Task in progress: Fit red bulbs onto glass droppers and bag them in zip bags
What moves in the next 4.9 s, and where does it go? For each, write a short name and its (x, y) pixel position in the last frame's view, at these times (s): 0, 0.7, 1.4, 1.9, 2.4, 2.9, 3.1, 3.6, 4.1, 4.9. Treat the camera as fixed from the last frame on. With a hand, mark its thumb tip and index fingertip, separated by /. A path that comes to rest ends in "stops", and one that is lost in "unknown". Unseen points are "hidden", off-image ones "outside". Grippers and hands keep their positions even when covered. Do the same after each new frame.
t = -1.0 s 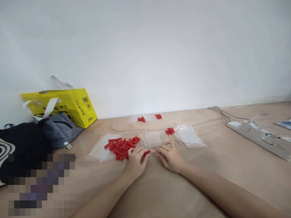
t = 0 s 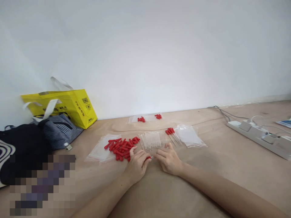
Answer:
red rubber bulb: (148, 157) (147, 155) (157, 134) (167, 132) stops
glass dropper tube: (154, 157) (154, 155) (164, 139) (170, 138) hidden hidden hidden hidden hidden hidden
red rubber bulb: hidden hidden hidden hidden (135, 141) (141, 148) (145, 158) (145, 156) (144, 155) (146, 159)
glass dropper tube: hidden hidden hidden hidden hidden (164, 139) (162, 142) (154, 155) (153, 154) (152, 158)
left hand: (150, 158)/(151, 161) (147, 156)/(149, 156) (143, 153)/(143, 145) (138, 150)/(137, 145) (134, 138)/(138, 137) (139, 149)/(141, 147) (143, 160)/(145, 159) (145, 157)/(147, 157) (145, 156)/(146, 157) (147, 159)/(148, 161)
right hand: (160, 157)/(155, 159) (157, 155)/(156, 156) (167, 140)/(166, 141) (173, 136)/(173, 137) (167, 137)/(169, 140) (165, 136)/(167, 139) (163, 142)/(163, 144) (160, 156)/(155, 157) (158, 157)/(153, 156) (162, 159)/(154, 160)

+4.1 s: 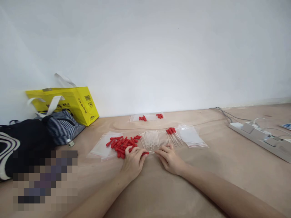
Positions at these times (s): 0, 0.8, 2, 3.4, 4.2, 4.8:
red rubber bulb: (145, 153) (147, 157) (146, 158) (176, 129) stops
glass dropper tube: (154, 153) (153, 156) (153, 158) (179, 137) stops
red rubber bulb: hidden hidden hidden (131, 149) (140, 154) (148, 158)
glass dropper tube: hidden hidden hidden (144, 143) (156, 151) (158, 148)
left hand: (146, 154)/(147, 155) (148, 157)/(149, 160) (146, 158)/(145, 161) (134, 149)/(131, 147) (148, 159)/(149, 159) (146, 160)/(151, 159)
right hand: (159, 155)/(154, 155) (163, 158)/(155, 159) (156, 157)/(155, 159) (143, 147)/(146, 148) (162, 152)/(163, 152) (161, 148)/(162, 149)

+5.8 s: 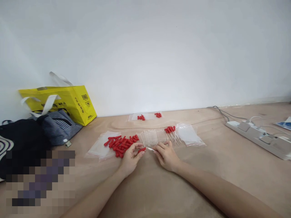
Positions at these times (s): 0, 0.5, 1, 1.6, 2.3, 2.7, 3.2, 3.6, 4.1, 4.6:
red rubber bulb: (142, 150) (143, 153) (144, 156) (145, 156) hidden hidden (179, 130) stops
glass dropper tube: (151, 150) (151, 153) (151, 156) (151, 156) (177, 134) hidden hidden hidden (183, 138) (183, 138)
red rubber bulb: hidden hidden hidden hidden hidden hidden hidden (131, 149) (132, 150) (144, 158)
glass dropper tube: hidden hidden hidden hidden hidden hidden hidden (164, 139) (158, 146) (155, 151)
left hand: (144, 152)/(143, 147) (144, 153)/(146, 152) (146, 156)/(147, 159) (147, 156)/(148, 158) (135, 150)/(134, 147) (134, 150)/(133, 146) (134, 150)/(133, 148) (133, 148)/(133, 149) (137, 149)/(136, 150) (143, 158)/(146, 157)
right hand: (156, 151)/(152, 152) (157, 154)/(152, 155) (159, 156)/(153, 157) (155, 156)/(151, 157) (176, 133)/(176, 133) (174, 135)/(174, 135) (166, 136)/(168, 139) (166, 135)/(167, 137) (161, 148)/(158, 149) (159, 151)/(157, 152)

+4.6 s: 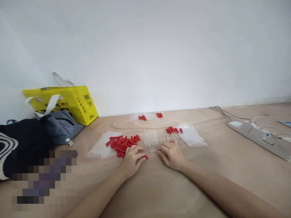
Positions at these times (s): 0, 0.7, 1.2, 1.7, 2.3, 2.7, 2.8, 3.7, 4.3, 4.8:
red rubber bulb: (145, 157) (144, 153) (146, 157) (147, 157) (146, 159) (146, 156) (147, 158) (165, 130) stops
glass dropper tube: (156, 151) (151, 154) (152, 156) (153, 157) (153, 158) (152, 156) (153, 158) (168, 137) stops
glass dropper tube: hidden hidden hidden hidden hidden hidden hidden hidden (165, 139) (158, 150)
left hand: (145, 157)/(147, 157) (145, 153)/(146, 154) (147, 156)/(148, 159) (148, 158)/(148, 159) (147, 159)/(148, 161) (146, 157)/(148, 157) (145, 158)/(148, 157) (136, 150)/(135, 146) (134, 150)/(132, 150) (134, 150)/(133, 149)
right hand: (161, 151)/(159, 152) (157, 156)/(154, 158) (159, 156)/(155, 158) (155, 156)/(153, 158) (155, 157)/(153, 159) (154, 157)/(152, 157) (155, 158)/(153, 157) (167, 135)/(168, 136) (168, 137)/(170, 137) (165, 150)/(163, 152)

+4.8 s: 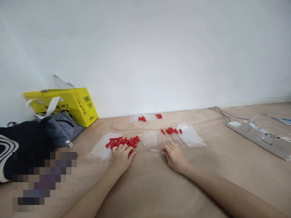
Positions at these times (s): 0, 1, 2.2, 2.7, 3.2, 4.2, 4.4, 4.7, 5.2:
red rubber bulb: (131, 151) (144, 158) (143, 157) (144, 159) (146, 161) (143, 158) (150, 144) (166, 131) (166, 131)
glass dropper tube: (157, 151) (157, 154) (153, 156) (154, 158) (154, 160) (152, 157) (158, 146) (170, 135) hidden
left hand: (134, 151)/(133, 151) (145, 159)/(146, 159) (146, 157)/(148, 157) (148, 158)/(150, 159) (150, 160)/(151, 163) (148, 159)/(148, 157) (143, 155)/(142, 146) (133, 151)/(133, 146) (133, 149)/(132, 147)
right hand: (164, 151)/(163, 153) (162, 154)/(160, 157) (159, 158)/(155, 158) (161, 159)/(156, 160) (159, 159)/(154, 161) (155, 157)/(153, 158) (162, 147)/(160, 147) (170, 135)/(170, 136) (168, 136)/(172, 135)

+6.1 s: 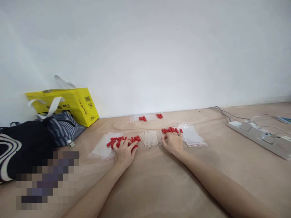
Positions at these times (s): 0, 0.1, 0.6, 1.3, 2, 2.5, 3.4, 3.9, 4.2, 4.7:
red rubber bulb: (133, 140) (133, 140) (132, 143) (148, 159) (148, 154) (147, 154) (148, 159) (147, 155) (147, 157) (158, 135)
glass dropper tube: (162, 139) (162, 139) (162, 149) (159, 152) (156, 154) (155, 156) (155, 159) (155, 155) (155, 157) (164, 140)
left hand: (135, 147)/(137, 143) (135, 146)/(137, 145) (133, 143)/(134, 141) (147, 160)/(150, 155) (149, 154)/(151, 154) (148, 154)/(150, 154) (150, 159)/(151, 162) (146, 156)/(147, 155) (146, 157)/(149, 157) (145, 156)/(144, 144)
right hand: (164, 137)/(166, 140) (164, 140)/(166, 143) (165, 150)/(166, 153) (163, 154)/(163, 155) (160, 156)/(159, 158) (159, 157)/(158, 160) (157, 159)/(155, 161) (156, 157)/(155, 155) (157, 156)/(156, 156) (164, 141)/(164, 142)

